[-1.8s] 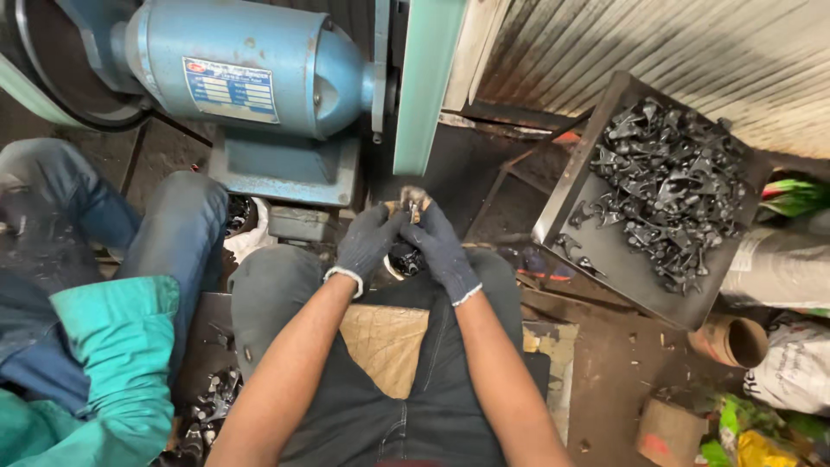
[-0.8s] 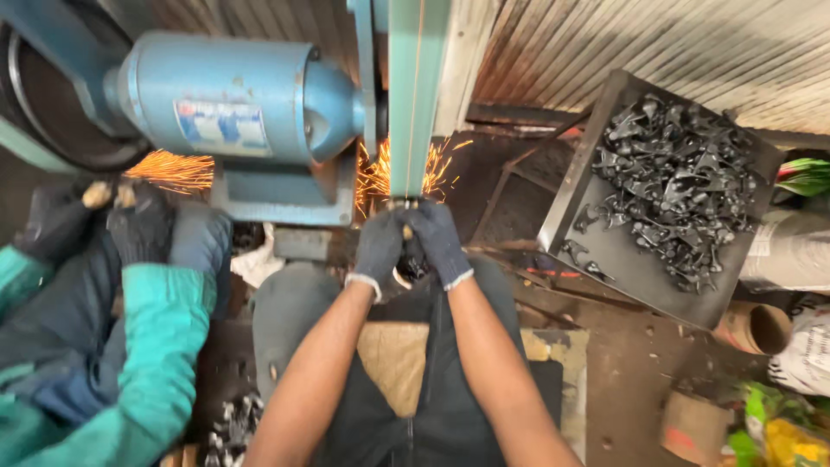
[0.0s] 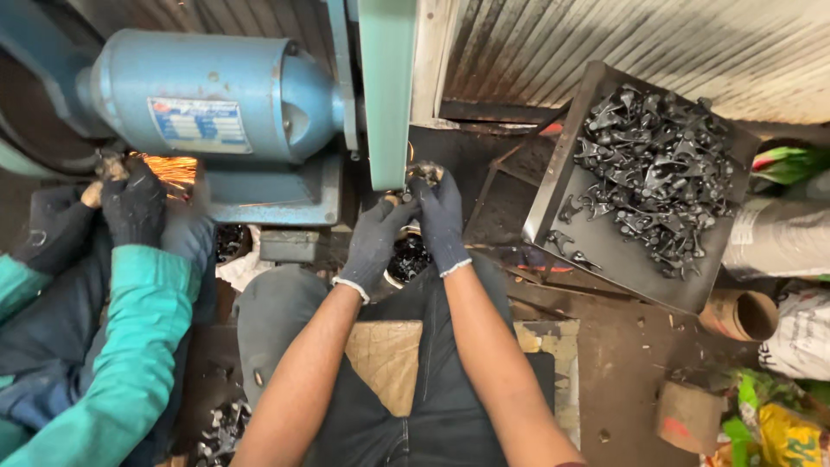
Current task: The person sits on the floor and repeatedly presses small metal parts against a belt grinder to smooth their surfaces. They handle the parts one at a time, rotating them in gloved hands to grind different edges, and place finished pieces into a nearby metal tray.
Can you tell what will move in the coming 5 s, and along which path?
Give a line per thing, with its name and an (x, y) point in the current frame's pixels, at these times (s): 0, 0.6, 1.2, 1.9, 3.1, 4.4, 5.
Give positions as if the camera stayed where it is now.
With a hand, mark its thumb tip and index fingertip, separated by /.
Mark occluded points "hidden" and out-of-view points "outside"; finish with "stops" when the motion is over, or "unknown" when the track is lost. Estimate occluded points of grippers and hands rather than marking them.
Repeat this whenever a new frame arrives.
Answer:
small forked metal part: (572, 208) (581, 207) (423, 243) (379, 208) (417, 223) (398, 221) (380, 201)
left hand: (405, 209)/(413, 210) (414, 252)/(402, 248) (421, 253)/(413, 235) (366, 206)/(359, 217) (415, 223)/(396, 230) (390, 228)/(387, 220) (375, 206)/(370, 211)
right hand: (417, 184)/(417, 170) (566, 206)/(586, 210) (420, 248)/(426, 235) (384, 207)/(379, 207) (424, 225)/(422, 212) (415, 215)/(408, 216) (393, 208)/(389, 207)

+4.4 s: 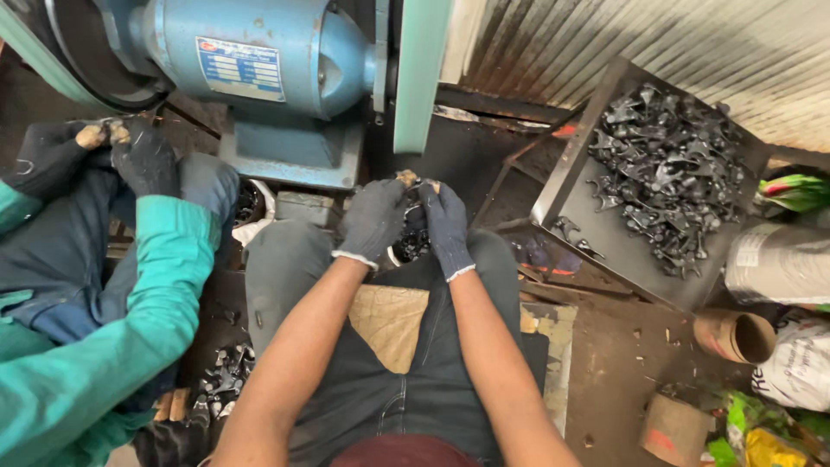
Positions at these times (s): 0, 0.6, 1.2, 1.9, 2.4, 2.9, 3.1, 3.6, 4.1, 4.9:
small forked metal part: (415, 188) (399, 171) (420, 175) (411, 212) (406, 180) (416, 191) (410, 178) (417, 199) (410, 174) (429, 165)
left hand: (407, 196)/(403, 188) (394, 174)/(388, 180) (420, 176)/(414, 185) (408, 213)/(408, 218) (392, 183)/(396, 192) (405, 198)/(402, 197) (399, 183)/(389, 193) (410, 201)/(400, 217) (401, 181)/(408, 182) (421, 174)/(432, 175)
right hand: (430, 189)/(423, 189) (411, 177)/(407, 178) (435, 174)/(432, 170) (411, 226)/(407, 196) (399, 189)/(395, 172) (411, 204)/(408, 177) (404, 194)/(399, 175) (405, 219)/(403, 185) (408, 178)/(402, 173) (436, 158)/(440, 147)

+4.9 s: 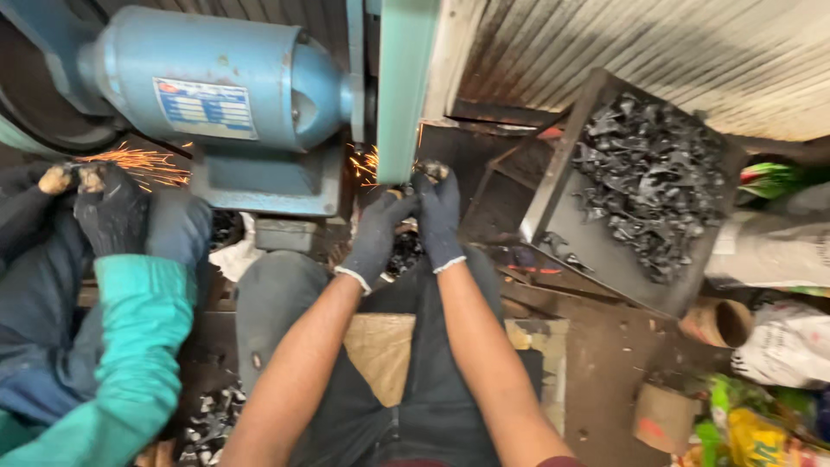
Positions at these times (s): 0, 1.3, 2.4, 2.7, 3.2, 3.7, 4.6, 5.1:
small forked metal part: (554, 243) (407, 250) (395, 198) (426, 217) (404, 195) (400, 217) (406, 196) (408, 214)
left hand: (405, 197)/(416, 197) (415, 262)/(417, 249) (388, 199)/(384, 211) (412, 218)/(408, 219) (400, 199)/(391, 204) (396, 215)/(389, 213) (401, 201)/(392, 209) (391, 227)/(389, 208)
right hand: (419, 177)/(422, 166) (418, 266)/(433, 236) (405, 203)/(401, 201) (428, 218)/(427, 205) (413, 200)/(406, 195) (413, 222)/(409, 216) (411, 205)/(408, 203) (407, 220)/(401, 214)

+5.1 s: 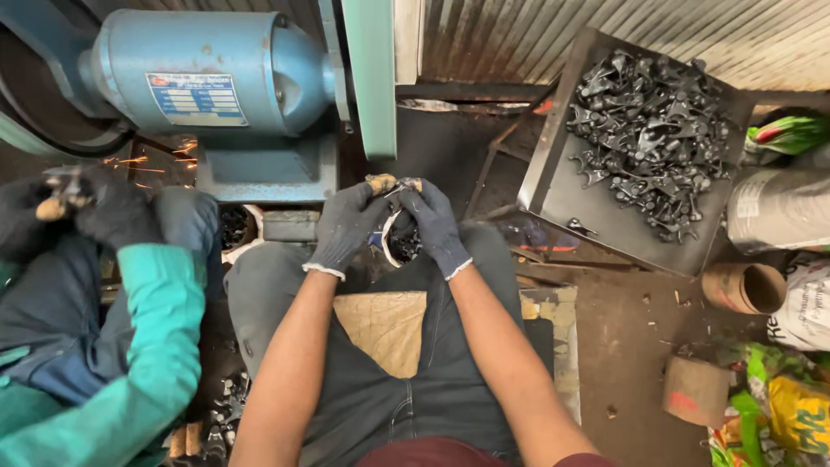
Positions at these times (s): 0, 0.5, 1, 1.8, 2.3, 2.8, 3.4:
small forked metal part: (403, 185) (380, 179) (397, 174) (395, 204) (383, 192) (396, 187) (388, 177)
left hand: (388, 200)/(386, 183) (377, 186)/(368, 194) (390, 183)/(384, 195) (383, 202)/(375, 203) (372, 191)/(374, 199) (384, 197)/(384, 207) (383, 180)/(375, 189)
right hand: (406, 194)/(399, 189) (388, 184)/(386, 188) (410, 176)/(406, 180) (392, 226)/(398, 197) (383, 195)/(375, 180) (389, 206)/(380, 179) (386, 203)/(383, 176)

